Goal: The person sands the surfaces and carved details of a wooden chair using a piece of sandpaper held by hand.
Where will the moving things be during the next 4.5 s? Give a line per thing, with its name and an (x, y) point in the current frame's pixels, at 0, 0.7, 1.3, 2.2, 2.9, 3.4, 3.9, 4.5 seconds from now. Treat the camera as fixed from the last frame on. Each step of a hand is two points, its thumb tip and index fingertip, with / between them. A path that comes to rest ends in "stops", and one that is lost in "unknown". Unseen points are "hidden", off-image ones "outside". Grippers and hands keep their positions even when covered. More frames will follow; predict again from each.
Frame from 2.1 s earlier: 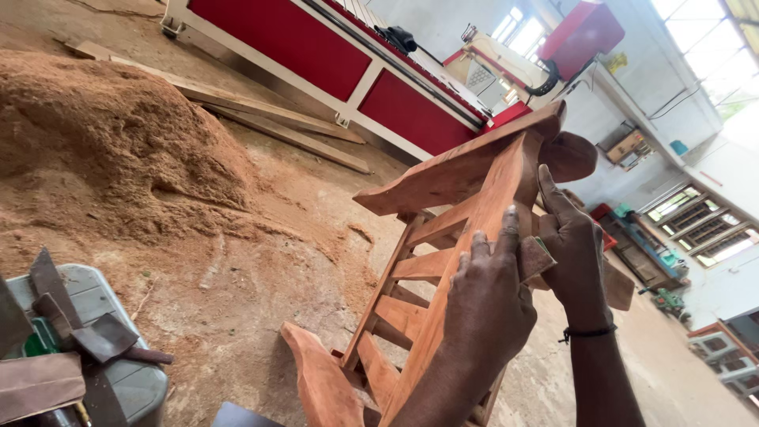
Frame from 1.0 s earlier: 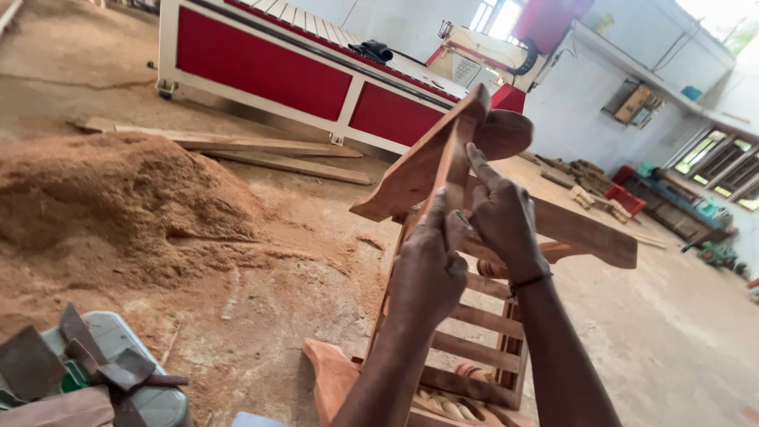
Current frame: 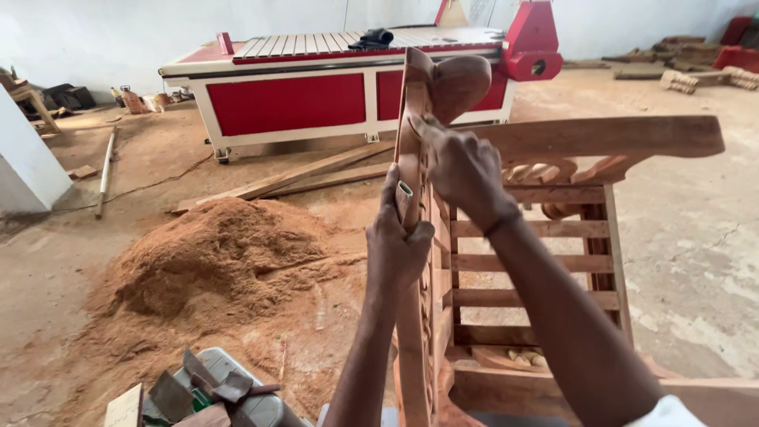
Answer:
small sandpaper piece: (415, 123) (415, 146) hidden hidden hidden hidden (351, 183) (345, 149)
left hand: (414, 232)/(385, 172) (410, 226)/(382, 166) (419, 235)/(387, 175) (435, 201)/(414, 171) outside outside/(207, 411) (364, 200)/(359, 150) (346, 165)/(340, 150)
right hand: (437, 155)/(419, 131) (434, 158)/(418, 136) (452, 140)/(437, 116) (335, 212)/(316, 191) unknown

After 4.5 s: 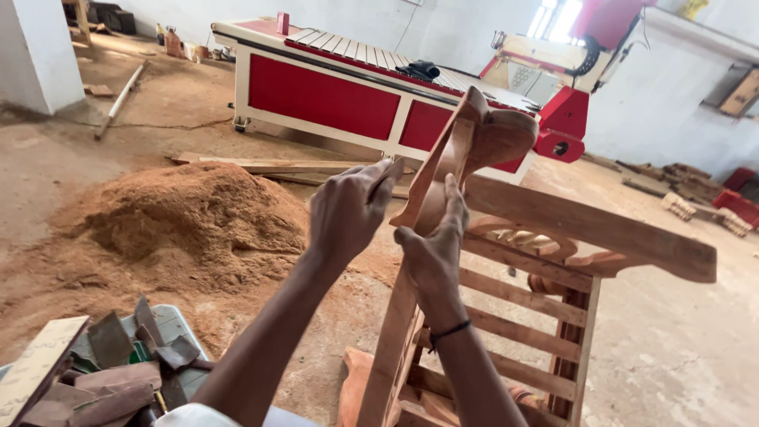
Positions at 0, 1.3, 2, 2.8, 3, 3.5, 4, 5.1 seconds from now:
small sandpaper piece: (393, 164) (456, 131) (458, 129) (450, 134) (449, 133) (423, 162) (449, 143) (444, 143)
left hand: (389, 179)/(387, 163) (456, 148)/(458, 145) (458, 142)/(459, 136) (457, 151)/(453, 137) (456, 152)/(451, 139) (428, 160)/(428, 167) (452, 155)/(444, 153) (457, 153)/(444, 141)
right hand: (398, 236)/(454, 176) (402, 252)/(451, 196) (403, 257)/(460, 201) (489, 158)/(510, 109) (474, 146)/(495, 111) (480, 134)/(494, 115) (476, 135)/(492, 117) (480, 140)/(489, 123)

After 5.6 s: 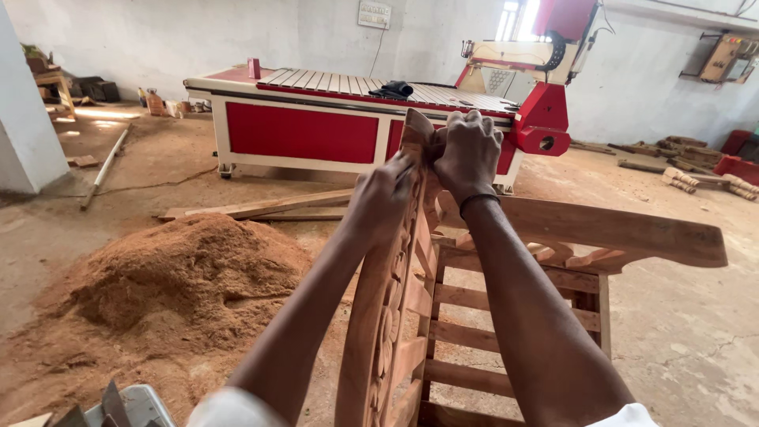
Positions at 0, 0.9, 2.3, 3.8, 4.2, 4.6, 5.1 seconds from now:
small sandpaper piece: (404, 158) (401, 163) (405, 162) (407, 158) (405, 162) (402, 166) (403, 180)
left hand: (412, 168)/(410, 163) (399, 175)/(400, 169) (397, 176)/(398, 173) (399, 169)/(403, 175) (402, 171)/(400, 178) (401, 175)/(402, 178) (407, 176)/(405, 180)

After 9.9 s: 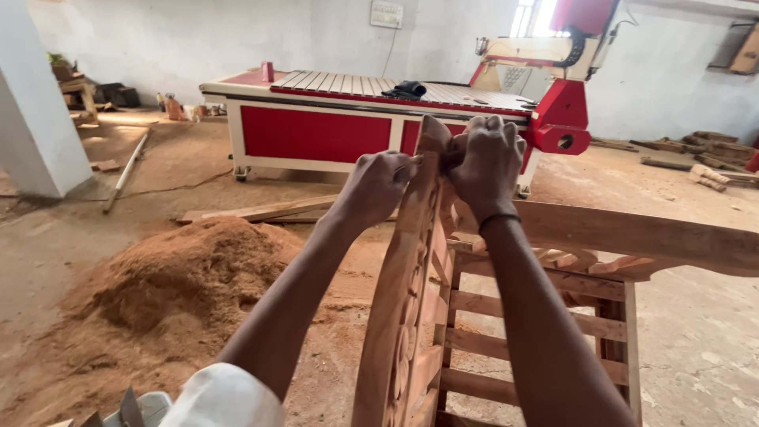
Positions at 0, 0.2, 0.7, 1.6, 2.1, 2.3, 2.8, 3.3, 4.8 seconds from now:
small sandpaper piece: (416, 160) (403, 183) (412, 165) (404, 180) (410, 172) (397, 192) (404, 209) (400, 204) (409, 180)
left hand: (402, 177)/(403, 186) (404, 180)/(404, 190) (406, 180)/(402, 194) (404, 182)/(405, 190) (406, 182)/(403, 201) (376, 203)/(384, 196) (391, 213)/(406, 209) (392, 214)/(405, 203) (411, 193)/(411, 185)

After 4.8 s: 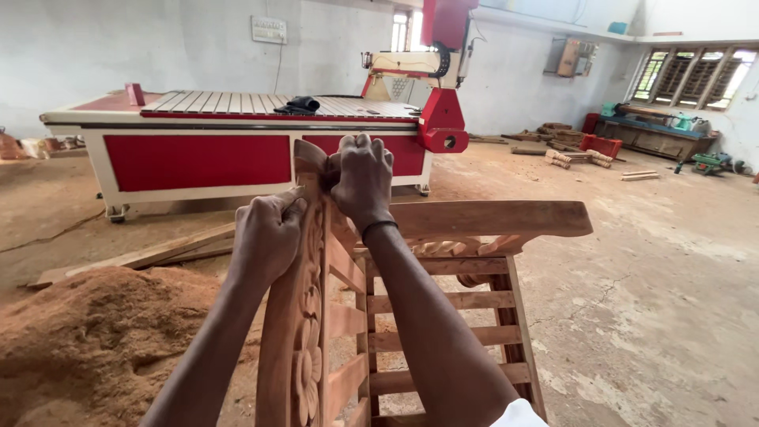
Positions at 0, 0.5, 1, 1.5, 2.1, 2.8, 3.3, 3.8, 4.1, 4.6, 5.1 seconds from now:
small sandpaper piece: (295, 195) (300, 191) (298, 195) (288, 209) (287, 231) (295, 198) (295, 195) (296, 197) (302, 185) (302, 195) (309, 187)
left hand: (298, 207)/(299, 199) (296, 209)/(298, 201) (296, 205)/(293, 195) (280, 230)/(280, 216) (287, 239)/(286, 228) (289, 214)/(290, 208) (290, 210)/(295, 206) (290, 217)/(296, 206) (302, 200)/(306, 190) (304, 202)/(307, 197) (310, 197)/(311, 189)

